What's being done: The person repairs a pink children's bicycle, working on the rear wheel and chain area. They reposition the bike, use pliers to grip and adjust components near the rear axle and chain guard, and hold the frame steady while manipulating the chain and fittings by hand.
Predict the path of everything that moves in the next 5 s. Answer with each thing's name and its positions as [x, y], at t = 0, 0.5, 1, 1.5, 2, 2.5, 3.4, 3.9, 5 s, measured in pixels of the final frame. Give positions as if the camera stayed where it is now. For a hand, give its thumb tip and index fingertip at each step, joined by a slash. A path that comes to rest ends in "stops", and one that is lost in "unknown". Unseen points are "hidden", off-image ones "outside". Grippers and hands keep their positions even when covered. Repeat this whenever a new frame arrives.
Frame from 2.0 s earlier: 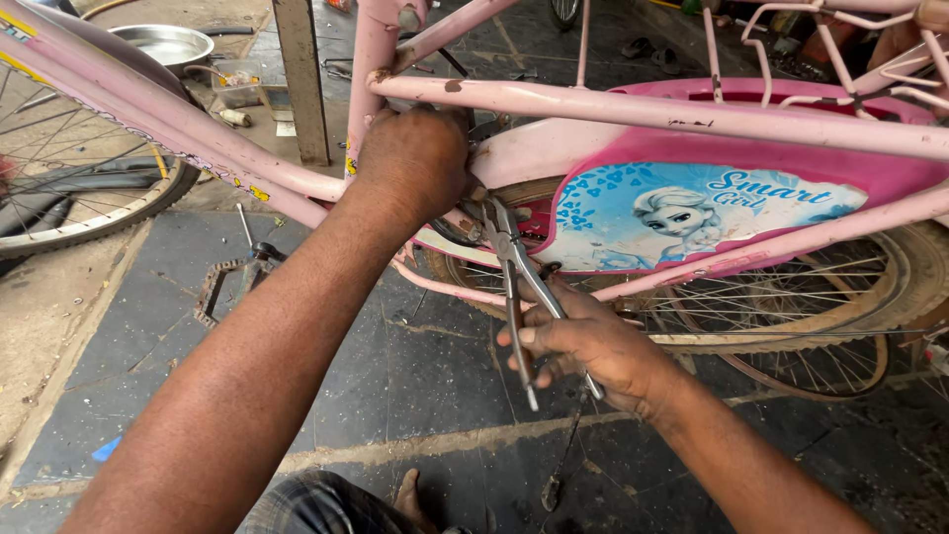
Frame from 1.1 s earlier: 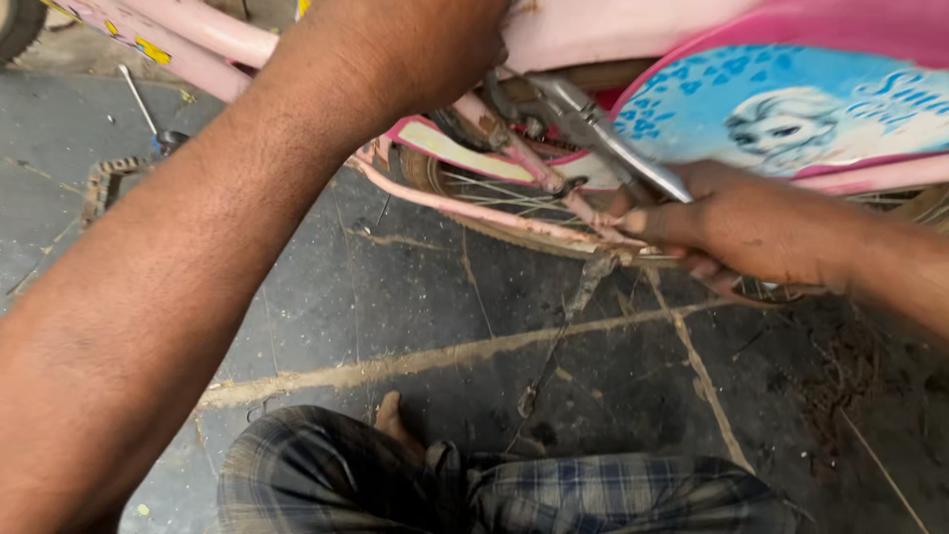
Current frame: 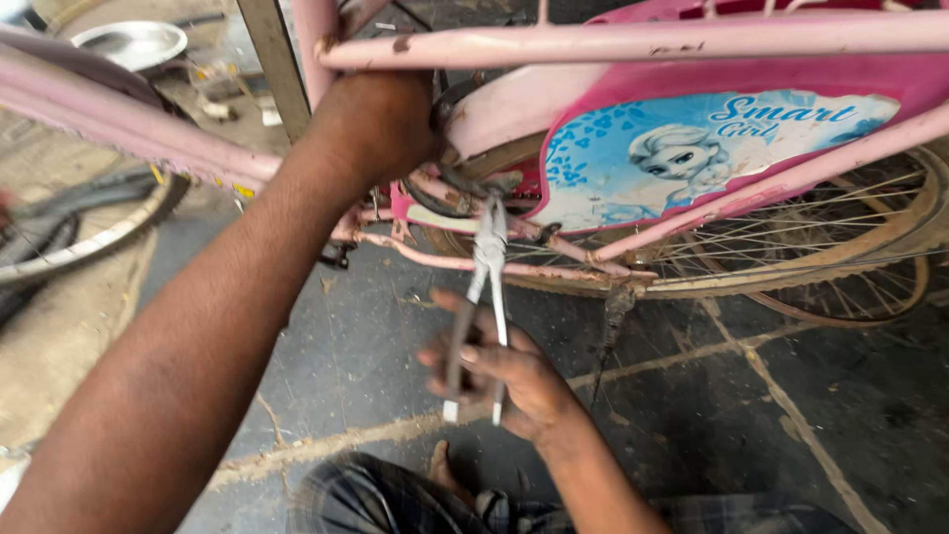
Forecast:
metal pliers: [485, 282] [423, 247] [413, 242] [401, 243] [411, 251] [422, 260] [439, 270] [447, 250] [553, 204]
left hand: [442, 152]/[420, 115] [430, 156]/[414, 101] [419, 154]/[409, 101] [411, 155]/[401, 102] [466, 221]/[404, 110] [462, 189]/[407, 113] [454, 210]/[390, 116] [445, 180]/[397, 123] [445, 135]/[424, 131]
right hand: [454, 369]/[427, 314] [406, 304]/[370, 234] [389, 292]/[339, 236] [380, 283]/[328, 274] [412, 293]/[359, 301] [433, 298]/[371, 313] [419, 306]/[403, 320] [421, 291]/[427, 297] [588, 257]/[628, 192]

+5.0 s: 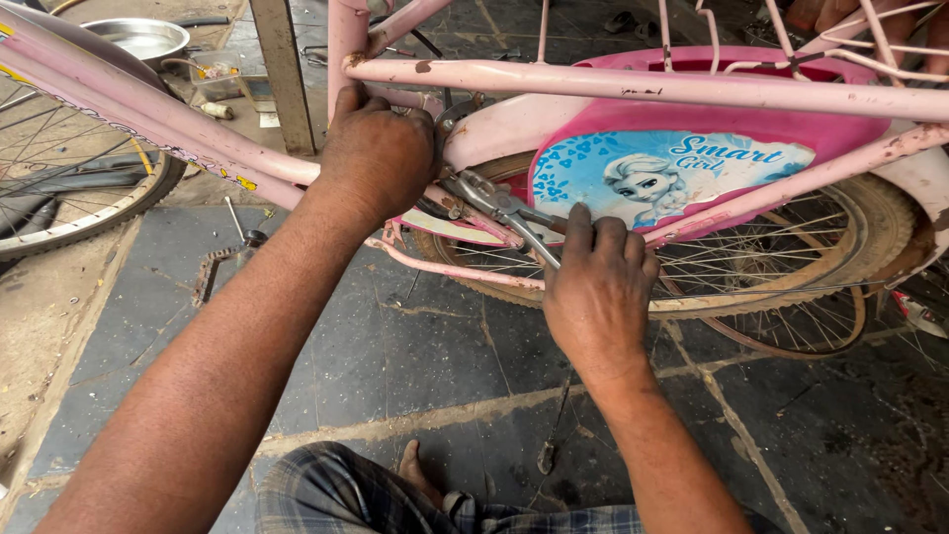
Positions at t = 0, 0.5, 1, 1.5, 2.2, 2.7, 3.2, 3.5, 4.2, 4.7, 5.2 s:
metal pliers: [519, 220] [527, 221] [528, 215] [520, 221] [513, 234] [504, 242] [502, 235] [508, 244] [496, 248] [504, 236] [539, 221]
left hand: [428, 150]/[409, 146] [428, 148]/[413, 145] [424, 148]/[415, 144] [422, 150]/[416, 145] [414, 149]/[411, 144] [429, 165]/[409, 150] [424, 170]/[421, 139] [518, 189]/[519, 117] [506, 177]/[499, 133] [428, 179]/[429, 161] [446, 187]/[444, 171]
right hand: [547, 269]/[584, 214] [558, 255]/[594, 198] [580, 243]/[605, 204] [544, 252]/[580, 226] [517, 284]/[545, 282] [507, 299]/[524, 304] [509, 299]/[523, 303] [515, 293]/[535, 299] [504, 302]/[520, 306] [514, 294]/[534, 300] [550, 272]/[568, 237]

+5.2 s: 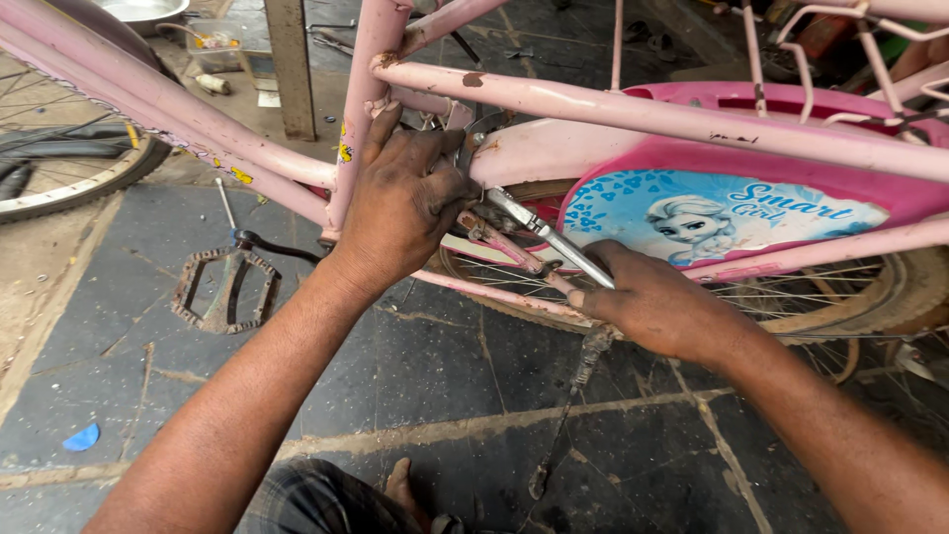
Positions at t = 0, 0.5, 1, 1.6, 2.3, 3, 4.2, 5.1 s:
metal pliers: [558, 242] [561, 234] [552, 242] [535, 279] [480, 275] [385, 261] [429, 253] [385, 256]
left hand: [464, 200]/[464, 183] [461, 189]/[465, 161] [453, 165]/[440, 149] [452, 151]/[448, 157] [443, 170]/[435, 141] [400, 161]/[408, 112] [376, 157]/[375, 118] [382, 170]/[380, 120]
right hand: [567, 300]/[585, 261] [574, 277]/[595, 257] [562, 290]/[581, 300] [531, 322]/[520, 347] [459, 318]/[443, 311] [378, 288]/[356, 294] [426, 303]/[436, 307] [366, 293]/[364, 304]

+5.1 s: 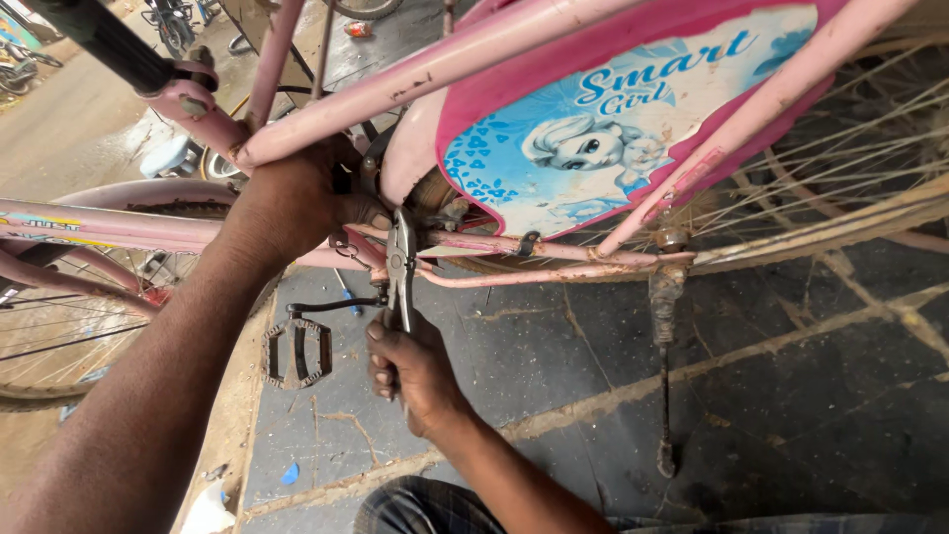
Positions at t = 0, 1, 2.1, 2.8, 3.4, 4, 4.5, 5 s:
metal pliers: [400, 285] [442, 256] [486, 266] [555, 382] [524, 251] [488, 225] stops
left hand: [373, 212]/[357, 171] [382, 217]/[356, 175] [382, 201]/[361, 179] [415, 258]/[383, 229] [497, 235]/[521, 237] [455, 210]/[478, 223] [455, 203]/[492, 204] [456, 195]/[490, 201]
right hand: [390, 323]/[401, 331] [455, 313]/[447, 285] [470, 324]/[476, 308] [539, 389]/[537, 378] [579, 299]/[569, 266] [558, 230]/[548, 220] [558, 225]/[548, 211] [524, 349]/[536, 235]

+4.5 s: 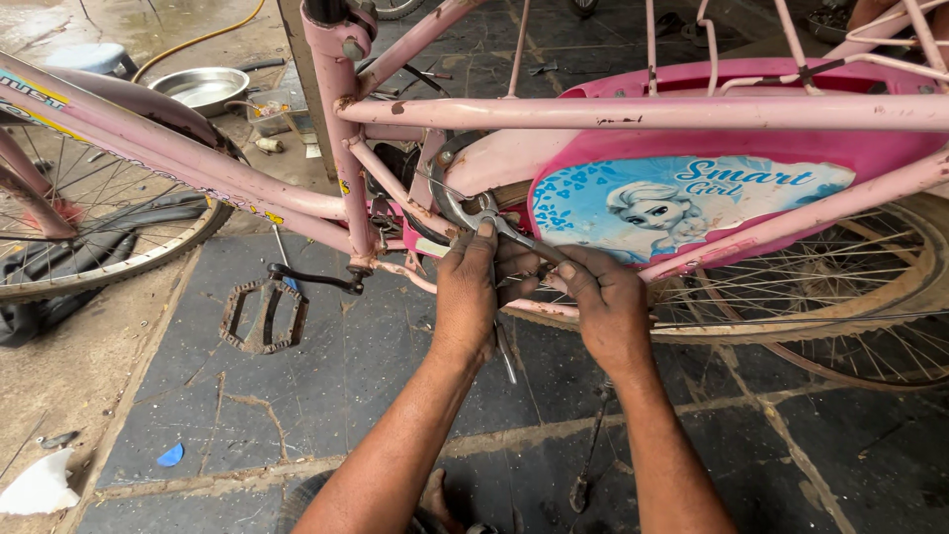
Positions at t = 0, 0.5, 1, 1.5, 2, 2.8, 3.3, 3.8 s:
left hand: [482, 225]/[510, 236] [483, 218]/[508, 233] [488, 235]/[506, 244] [480, 239]/[484, 235] [477, 233]/[490, 236] [480, 235]/[498, 241] [470, 222]/[487, 232] [447, 237]/[419, 211]
right hand: [560, 271]/[551, 256] [501, 370]/[540, 273] [499, 359]/[534, 275] [471, 341]/[518, 274] [477, 348]/[547, 275] [496, 348]/[558, 269] [497, 338]/[538, 267] [506, 324]/[544, 264]

